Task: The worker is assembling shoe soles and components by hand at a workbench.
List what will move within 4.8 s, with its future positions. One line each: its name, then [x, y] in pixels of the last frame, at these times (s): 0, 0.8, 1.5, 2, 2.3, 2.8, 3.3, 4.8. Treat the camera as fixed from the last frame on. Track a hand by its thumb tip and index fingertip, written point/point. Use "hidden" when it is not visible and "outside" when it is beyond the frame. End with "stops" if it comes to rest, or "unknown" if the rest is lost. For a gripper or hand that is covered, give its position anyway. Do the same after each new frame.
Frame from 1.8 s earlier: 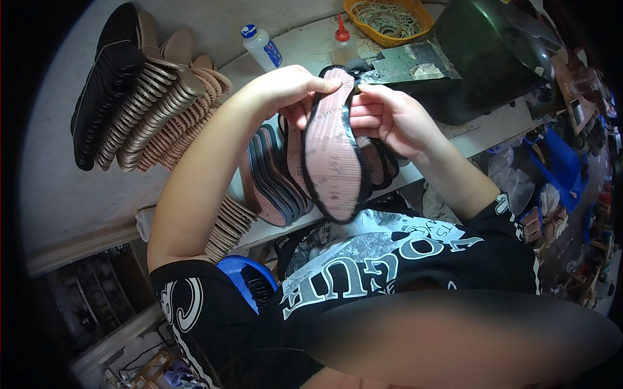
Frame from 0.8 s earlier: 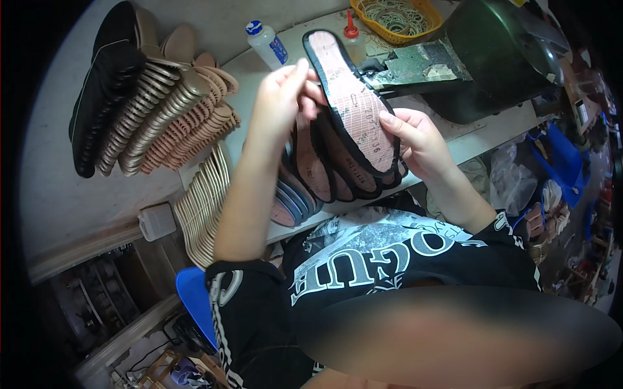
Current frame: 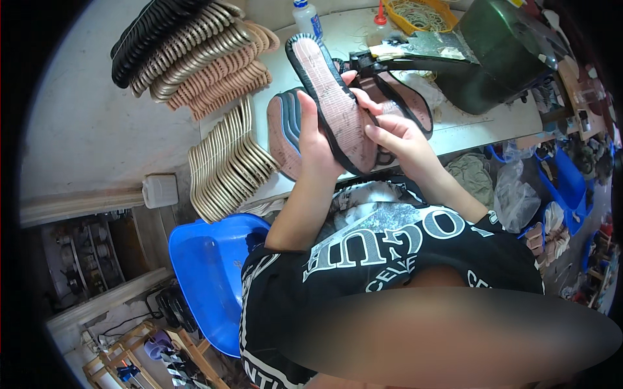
pink insole with black edging: [334, 105] [336, 104] [339, 104] [354, 97] [349, 98] [360, 98] [361, 104] [339, 112]
left hand: [291, 95]/[353, 76] [319, 112]/[353, 89] [328, 112]/[354, 99] [352, 108]/[360, 104] [344, 105]/[355, 108] [359, 105]/[366, 109] [359, 109]/[368, 110] [315, 93]/[344, 114]
right hand: [375, 127]/[366, 126] [361, 145]/[362, 142] [363, 139]/[361, 139] [369, 132]/[362, 118] [374, 128]/[374, 108] [380, 126]/[386, 111] [380, 131]/[384, 107] [362, 144]/[354, 118]

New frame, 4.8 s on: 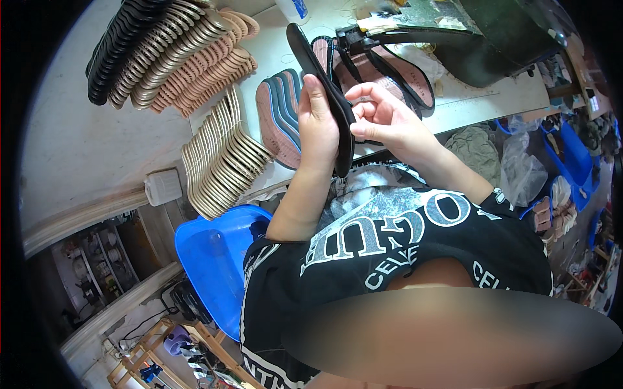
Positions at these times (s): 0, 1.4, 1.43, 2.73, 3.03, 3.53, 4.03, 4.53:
pink insole with black edging: [328, 95] [371, 68] [371, 67] [320, 74] [359, 46] [347, 26] [313, 88] [301, 97]
pink insole with blue edging: [270, 126] [270, 126] [270, 126] [270, 126] [270, 126] [270, 126] [272, 124] [287, 121]
left hand: [300, 78]/[334, 97] [347, 28]/[329, 29] [347, 26]/[329, 28] [293, 46]/[299, 39] [332, 15]/[331, 20] [313, 7]/[316, 15] [284, 116]/[261, 112] [296, 105]/[263, 92]
right hand: [356, 130]/[346, 100] [382, 77]/[369, 75] [385, 78]/[370, 76] [349, 115]/[356, 127] [384, 77]/[381, 84] [383, 46]/[387, 58] [339, 42]/[335, 14] [333, 139]/[324, 120]

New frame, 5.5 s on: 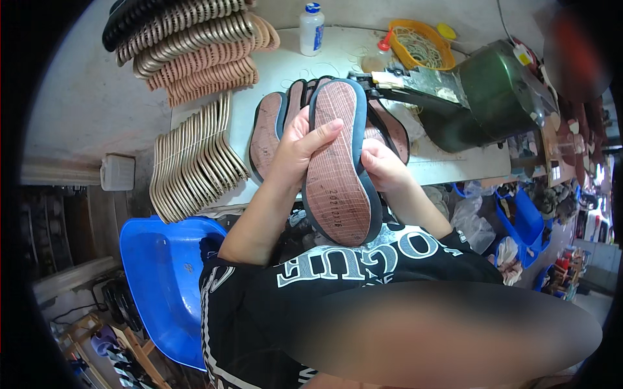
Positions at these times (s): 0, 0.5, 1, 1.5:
pink insole with blue edging: [339, 160] [357, 164] [363, 136] [378, 105]
left hand: [339, 124]/[340, 110] [350, 133]/[351, 113] [349, 134]/[329, 106] [354, 70]/[343, 59]
right hand: [374, 157]/[334, 155] [367, 171]/[343, 165] [349, 153]/[349, 163] [371, 165]/[351, 160]

